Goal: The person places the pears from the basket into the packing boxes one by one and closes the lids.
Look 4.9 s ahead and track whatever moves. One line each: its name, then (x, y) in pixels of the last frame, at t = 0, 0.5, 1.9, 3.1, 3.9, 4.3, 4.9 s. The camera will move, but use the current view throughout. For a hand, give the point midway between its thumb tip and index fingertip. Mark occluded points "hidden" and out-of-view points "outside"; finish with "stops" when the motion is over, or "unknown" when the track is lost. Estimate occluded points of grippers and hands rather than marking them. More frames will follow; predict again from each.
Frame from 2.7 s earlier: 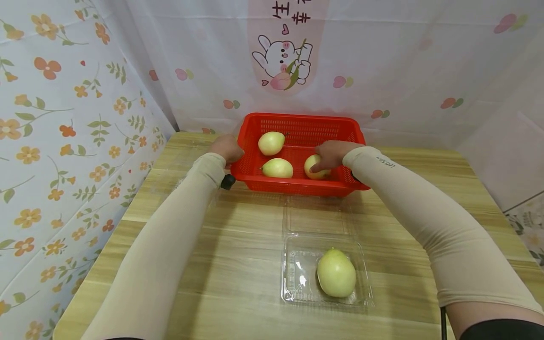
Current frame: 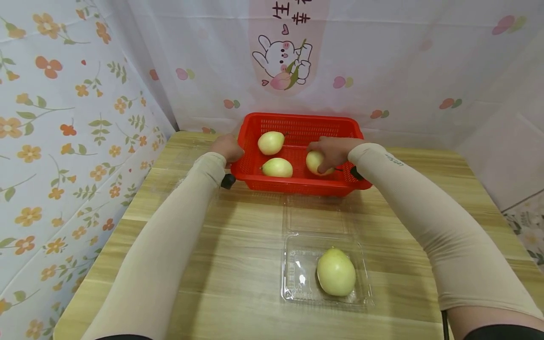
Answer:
pale yellow pear: (318, 162) (317, 157) (326, 164) (322, 188) (315, 214) (309, 229) (303, 248)
right hand: (317, 164) (316, 159) (326, 165) (322, 192) (315, 220) (307, 233) (302, 251)

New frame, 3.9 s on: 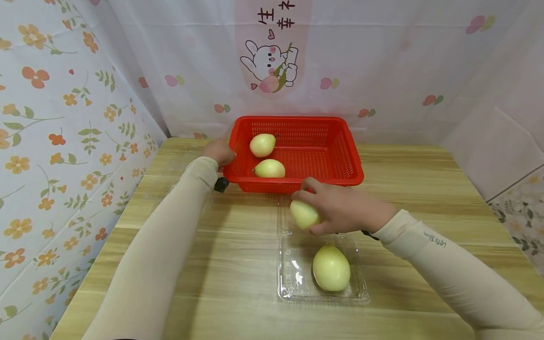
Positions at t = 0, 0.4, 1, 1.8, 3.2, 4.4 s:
pale yellow pear: (306, 212) (300, 227) (296, 246) (294, 256) (294, 259) (297, 260)
right hand: (306, 218) (299, 231) (295, 249) (295, 263) (295, 264) (347, 201)

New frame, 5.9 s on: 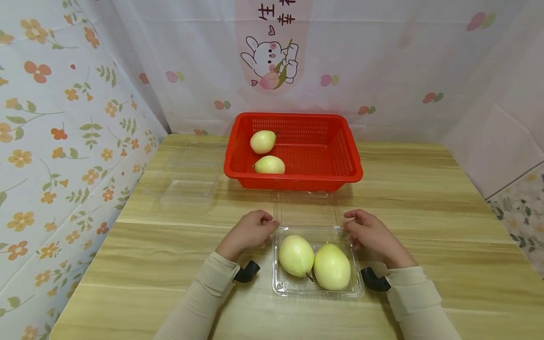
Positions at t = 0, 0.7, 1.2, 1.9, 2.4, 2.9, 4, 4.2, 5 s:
pale yellow pear: (296, 256) (293, 262) (293, 266) (292, 271) (292, 269) (288, 259) (284, 241) (284, 240) (281, 228)
clear plastic clamshell box: (315, 252) (313, 255) (312, 257) (312, 260) (311, 257) (307, 247) (303, 234) (302, 234) (300, 231)
larger pale yellow pear: (332, 267) (330, 275) (330, 279) (330, 284) (328, 283) (324, 273) (318, 252) (317, 250) (314, 238)
left hand: (280, 225) (275, 233) (272, 235) (272, 239) (270, 237) (270, 226) (266, 201) stops
right hand: (347, 222) (345, 227) (347, 233) (348, 238) (349, 237) (346, 227) (345, 205) (342, 206) (340, 207)

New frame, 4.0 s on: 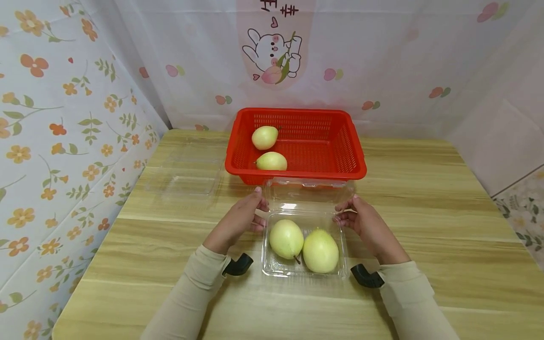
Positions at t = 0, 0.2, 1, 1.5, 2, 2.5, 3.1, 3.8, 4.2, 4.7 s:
pale yellow pear: (286, 239) (286, 238) (283, 226) (281, 220) (280, 217) (280, 217) (281, 213) (280, 210) stops
clear plastic clamshell box: (305, 232) (304, 233) (302, 229) (299, 223) (297, 221) (295, 223) (298, 217) (297, 215) stops
larger pale yellow pear: (320, 251) (320, 249) (316, 237) (312, 229) (312, 226) (311, 230) (313, 222) (311, 219) stops
left hand: (268, 199) (267, 199) (268, 200) (266, 199) (265, 207) (264, 207) (261, 214) (265, 219) stops
right hand: (348, 203) (345, 204) (343, 205) (340, 202) (335, 208) (336, 219) (339, 212) (337, 214) (333, 216) (332, 215)

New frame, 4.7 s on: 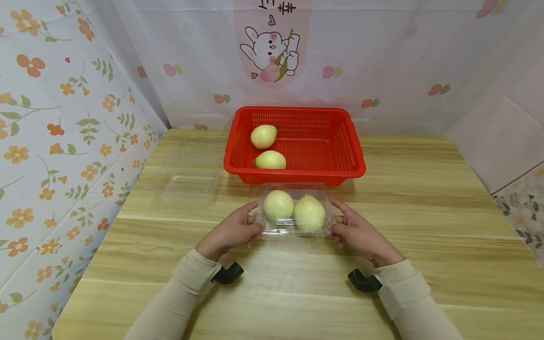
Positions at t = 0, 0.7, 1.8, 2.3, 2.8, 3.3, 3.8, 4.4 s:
pale yellow pear: (278, 206) (278, 206) (279, 206) (281, 207) (288, 208) (304, 211) (319, 214) (336, 217)
clear plastic clamshell box: (295, 210) (294, 210) (295, 209) (298, 211) (307, 213) (323, 217) (338, 219) (356, 222)
larger pale yellow pear: (309, 213) (309, 213) (309, 214) (313, 215) (321, 217) (336, 222) (352, 224) (369, 227)
left hand: (266, 216) (267, 215) (262, 209) (265, 210) (273, 212) (287, 214) (302, 216) (319, 219)
right hand: (331, 213) (333, 214) (333, 207) (337, 209) (345, 208) (361, 214) (378, 216) (394, 217)

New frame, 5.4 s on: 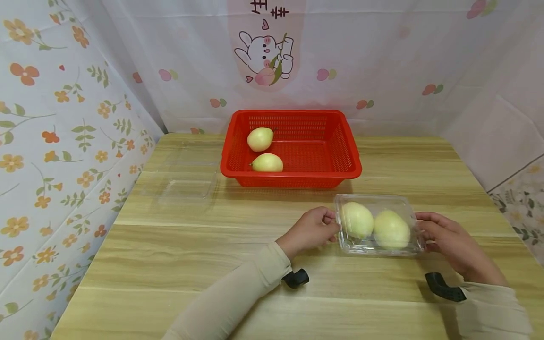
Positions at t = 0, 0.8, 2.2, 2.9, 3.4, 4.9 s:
pale yellow pear: (356, 220) (375, 223) (381, 225) stops
clear plastic clamshell box: (378, 225) (397, 228) (401, 229) stops
larger pale yellow pear: (392, 230) (411, 233) stops
left hand: (341, 226) (361, 229) (361, 228) (329, 221) (313, 219) (287, 209)
right hand: (418, 220) (435, 225) (452, 210) (422, 178) (388, 160) (353, 151)

